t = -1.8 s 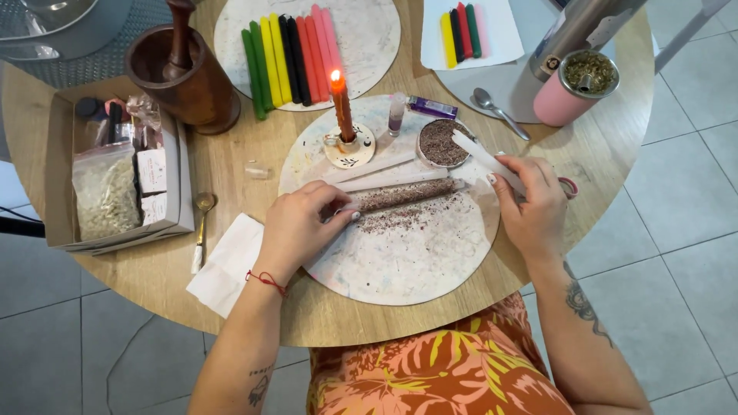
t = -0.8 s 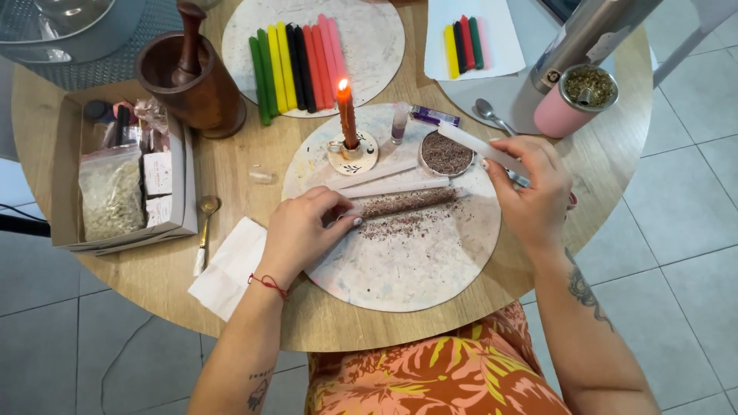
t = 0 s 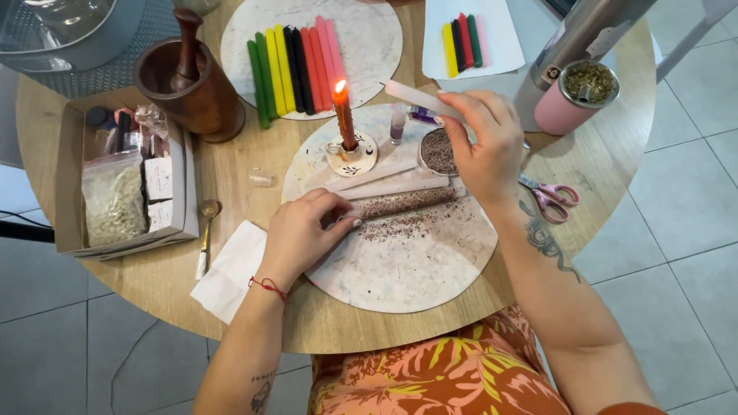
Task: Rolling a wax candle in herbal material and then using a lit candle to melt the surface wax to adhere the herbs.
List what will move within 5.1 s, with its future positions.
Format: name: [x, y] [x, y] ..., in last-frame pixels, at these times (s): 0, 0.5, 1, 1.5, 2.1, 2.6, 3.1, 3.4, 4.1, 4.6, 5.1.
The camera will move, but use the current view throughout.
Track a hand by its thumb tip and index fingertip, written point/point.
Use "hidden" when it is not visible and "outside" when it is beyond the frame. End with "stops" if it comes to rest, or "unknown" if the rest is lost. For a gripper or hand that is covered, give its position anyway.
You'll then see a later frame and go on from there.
white taper candle: [428, 103] [391, 104] [386, 102] [395, 104] [403, 106] [422, 108] [523, 162] [526, 174] [516, 180] stops
right hand: [443, 107]/[441, 95] [415, 110]/[410, 100] [411, 110]/[406, 99] [417, 113]/[414, 102] [426, 115]/[420, 104] [438, 117]/[437, 103] [522, 167]/[532, 154] [525, 179]/[536, 166] [509, 183]/[523, 172] stops

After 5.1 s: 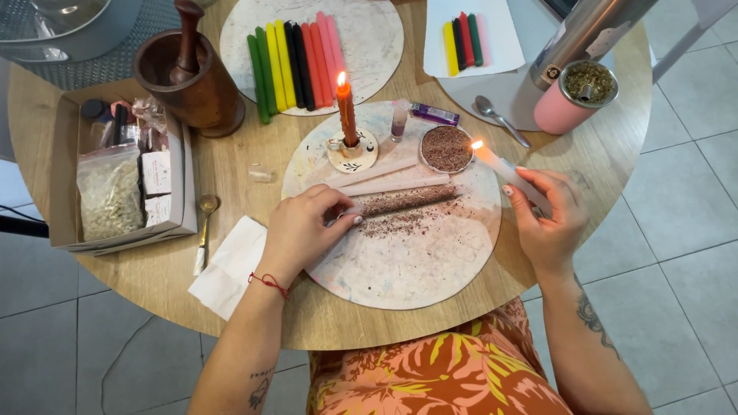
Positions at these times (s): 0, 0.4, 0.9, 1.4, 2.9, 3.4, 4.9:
right hand: [508, 181]/[522, 172] [507, 182]/[520, 172] [516, 189]/[521, 177] [520, 165]/[515, 169] [543, 155]/[521, 167] [546, 155]/[523, 166] [539, 153]/[518, 165]

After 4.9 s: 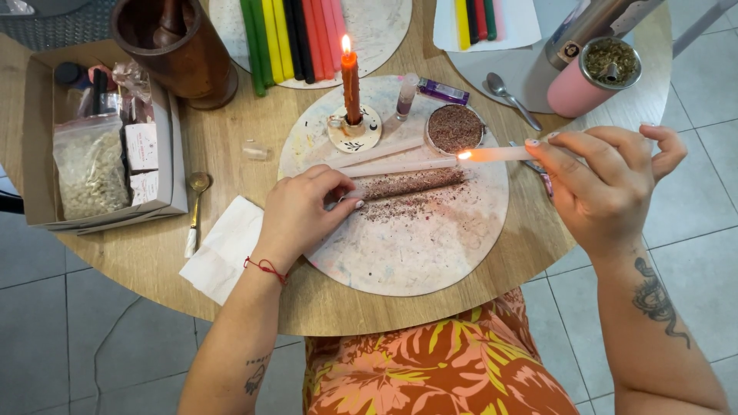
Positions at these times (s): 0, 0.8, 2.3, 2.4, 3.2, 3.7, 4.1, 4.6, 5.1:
right hand: [553, 135]/[530, 147] [549, 136]/[531, 148] [546, 133]/[527, 146] [547, 132]/[527, 146] [539, 134]/[524, 147] [540, 135]/[522, 147] [540, 132]/[525, 145] [544, 132]/[524, 147] [534, 135]/[520, 147]

